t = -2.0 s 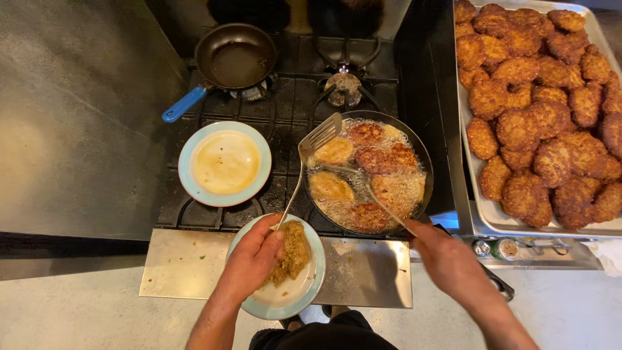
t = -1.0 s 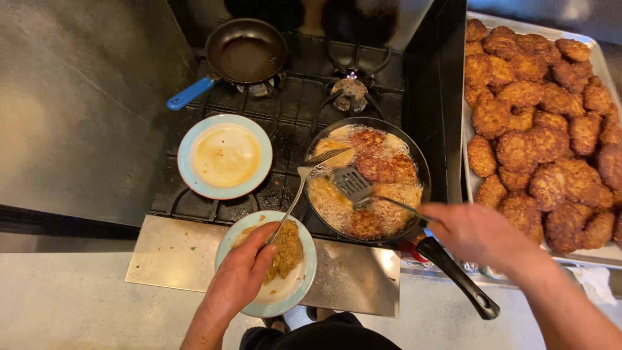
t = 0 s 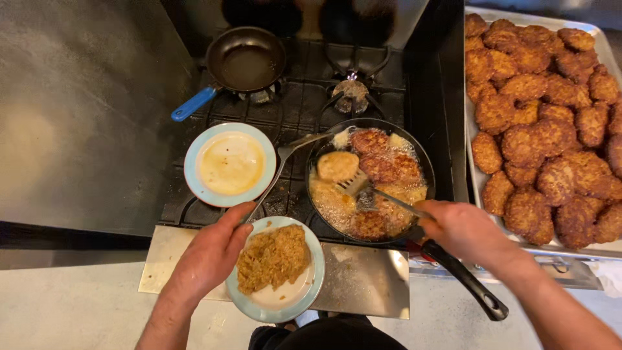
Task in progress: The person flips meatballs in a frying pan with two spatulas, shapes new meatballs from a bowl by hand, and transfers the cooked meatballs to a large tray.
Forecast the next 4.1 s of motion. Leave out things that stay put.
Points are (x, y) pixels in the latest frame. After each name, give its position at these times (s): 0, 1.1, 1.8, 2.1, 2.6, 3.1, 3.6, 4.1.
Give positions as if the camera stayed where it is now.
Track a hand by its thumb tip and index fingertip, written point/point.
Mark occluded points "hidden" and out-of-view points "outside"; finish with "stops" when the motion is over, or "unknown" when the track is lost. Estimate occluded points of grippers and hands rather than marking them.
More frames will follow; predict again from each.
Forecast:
slotted metal spatula: (279, 171) (303, 182) (310, 186) (311, 190) (340, 183) (338, 176) (342, 175) (338, 181)
slotted metal spatula: (383, 194) (412, 170) (415, 197) (429, 187) (417, 172) (421, 172) stops
frying meat patty: (377, 167) (377, 167) (374, 169) (366, 180) stops
left hand: (248, 228)/(252, 206) (291, 217)/(293, 199) (286, 242)/(290, 223) (293, 229)/(295, 211) (306, 226)/(324, 200) (297, 227)/(322, 196) (322, 211)/(329, 192) (315, 218)/(324, 202)
right hand: (422, 223)/(413, 209) (472, 176)/(466, 171) (445, 248)/(452, 247) (472, 245)/(475, 242) (441, 205)/(434, 185) (451, 205)/(444, 189) (458, 197)/(450, 185) (454, 199)/(448, 186)

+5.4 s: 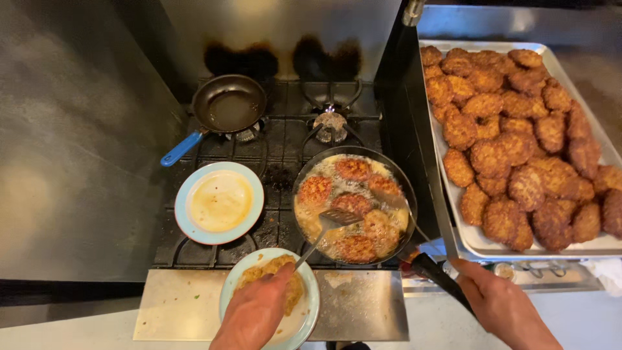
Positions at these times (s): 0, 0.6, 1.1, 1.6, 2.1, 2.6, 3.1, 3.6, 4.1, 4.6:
slotted metal spatula: (317, 241) (313, 233) (323, 227) (279, 223) (272, 225) (274, 230) (283, 226) (284, 234) stops
slotted metal spatula: (418, 229) (415, 234) (411, 238) (385, 239) (351, 230) (394, 231) (378, 274) (403, 276) (394, 268) (371, 274)
frying meat patty: (351, 204) (351, 204) (361, 194) stops
pale frying meat patty: (326, 236) (326, 236) (326, 236) (326, 236) (326, 236) (326, 236) (326, 236) (326, 236) (326, 236) (321, 219)
frying meat patty: (357, 249) (357, 249) (357, 249) (357, 249) (357, 249) (357, 249) (357, 249) (357, 249) (358, 248) (372, 249)
left hand: (281, 291)/(291, 268) (263, 279)/(284, 260) (278, 266)/(296, 254) (251, 272)/(254, 249) (246, 272)/(249, 250) (246, 279)/(250, 256) (254, 278)/(258, 256) (254, 284)/(260, 261) stops
right hand: (465, 281)/(453, 261) (451, 292)/(444, 273) (447, 298)/(440, 278) (420, 285)/(407, 269) (383, 272)/(376, 250) (433, 280)/(420, 258) (440, 330)/(424, 305) (485, 333)/(454, 304) (472, 326)/(444, 292) (415, 335)/(408, 308)

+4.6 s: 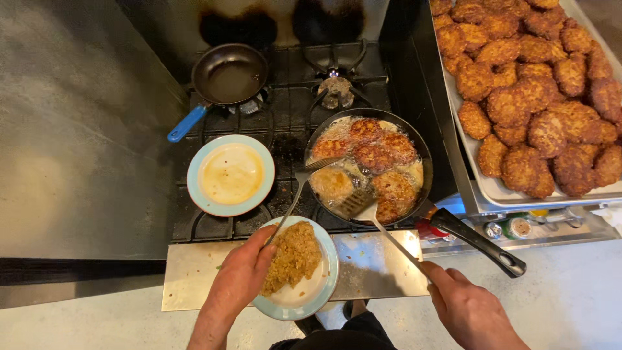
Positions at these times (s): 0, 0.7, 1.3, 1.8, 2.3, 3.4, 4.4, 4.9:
slotted metal spatula: (296, 198) (299, 200) (306, 235) (294, 224) (332, 226) (340, 231) (350, 244) (357, 209)
slotted metal spatula: (385, 233) (380, 222) (432, 222) (415, 222) (426, 202) (441, 197) (421, 160) (438, 142)
frying meat patty: (385, 210) (376, 210) (376, 211) (345, 205) stops
pale frying meat patty: (393, 187) (393, 187) (393, 187) (393, 189) (394, 188) (386, 196) (387, 200) (393, 163)
left hand: (271, 248)/(275, 228) (271, 252)/(274, 232) (272, 278)/(281, 255) (260, 276)/(265, 246) (298, 261)/(309, 240) (295, 269)/(313, 248) (320, 301)/(331, 270) (338, 254)/(336, 234)
right hand: (432, 287)/(424, 263) (421, 275)/(414, 253) (499, 288)/(487, 265) (476, 281)/(460, 260) (464, 264)/(459, 244) (521, 263)/(503, 242) (453, 128)/(446, 134) (508, 142)/(491, 141)

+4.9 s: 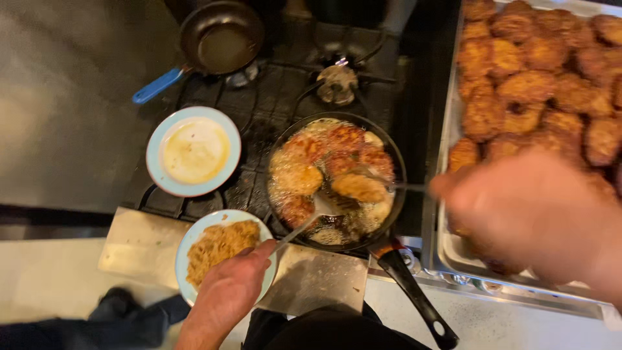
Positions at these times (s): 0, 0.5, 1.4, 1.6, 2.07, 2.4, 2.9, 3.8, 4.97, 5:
slotted metal spatula: (304, 226) (301, 238) (319, 242) (320, 239) (312, 250) (284, 243) (274, 245) (186, 191) (166, 191) (166, 191)
slotted metal spatula: (398, 186) (435, 201) (451, 180) (454, 184) (458, 200) (410, 205) (408, 219) (207, 192) (167, 195) (167, 195)
pale frying meat patty: (359, 187) (358, 220) (369, 213) stops
left hand: (266, 270)/(274, 246) (263, 283)/(270, 257) (263, 284)/(284, 260) (267, 279)/(288, 250) (267, 292)/(282, 267) (216, 285)/(246, 256) (216, 296)/(237, 259) (185, 225)/(197, 220) (222, 288)/(224, 252) (222, 287)/(226, 255)
right hand: (471, 213)/(459, 202) (561, 250)/(534, 224) (587, 226)/(570, 210) (584, 239)/(571, 218) (565, 259)/(561, 242) (513, 253)/(484, 234) (504, 272)/(490, 258) (222, 246)/(219, 237) (220, 314)/(245, 276) (218, 313)/(243, 276)

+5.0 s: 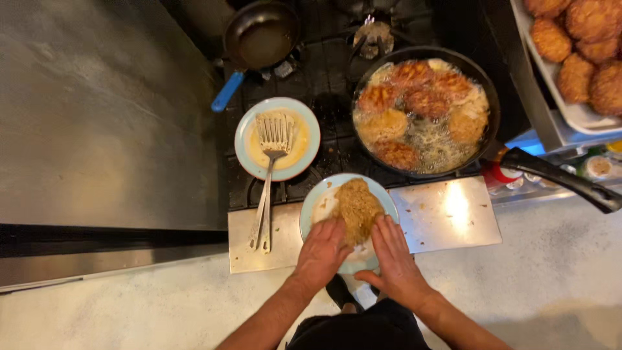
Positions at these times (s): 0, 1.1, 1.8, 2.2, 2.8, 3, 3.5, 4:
raw meat mixture patty: (329, 227) (339, 217) (322, 227) (390, 200) (394, 227) (368, 223) (376, 212) (330, 220)
left hand: (351, 250)/(344, 219) (329, 209)/(339, 207) (308, 200)/(334, 195) (336, 220)/(334, 203) (327, 211)/(327, 193) (334, 213)/(338, 195) (361, 198)/(367, 183) (320, 201)/(346, 193)
right hand: (356, 276)/(373, 227) (342, 209)/(331, 200) (320, 234)/(308, 213) (407, 172)/(378, 173) (409, 204)/(385, 203) (377, 201)/(365, 198) (394, 197)/(379, 185) (330, 226)/(326, 187)

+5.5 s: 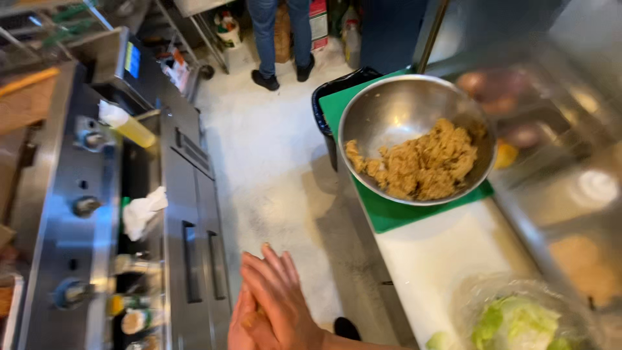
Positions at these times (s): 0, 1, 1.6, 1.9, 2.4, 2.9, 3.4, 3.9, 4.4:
raw meat mixture patty: (259, 316) outside outside outside outside outside outside outside outside
left hand: (251, 280)/(262, 259) outside outside outside outside outside outside outside outside
right hand: (255, 304)/(247, 268) outside outside outside outside outside outside outside outside

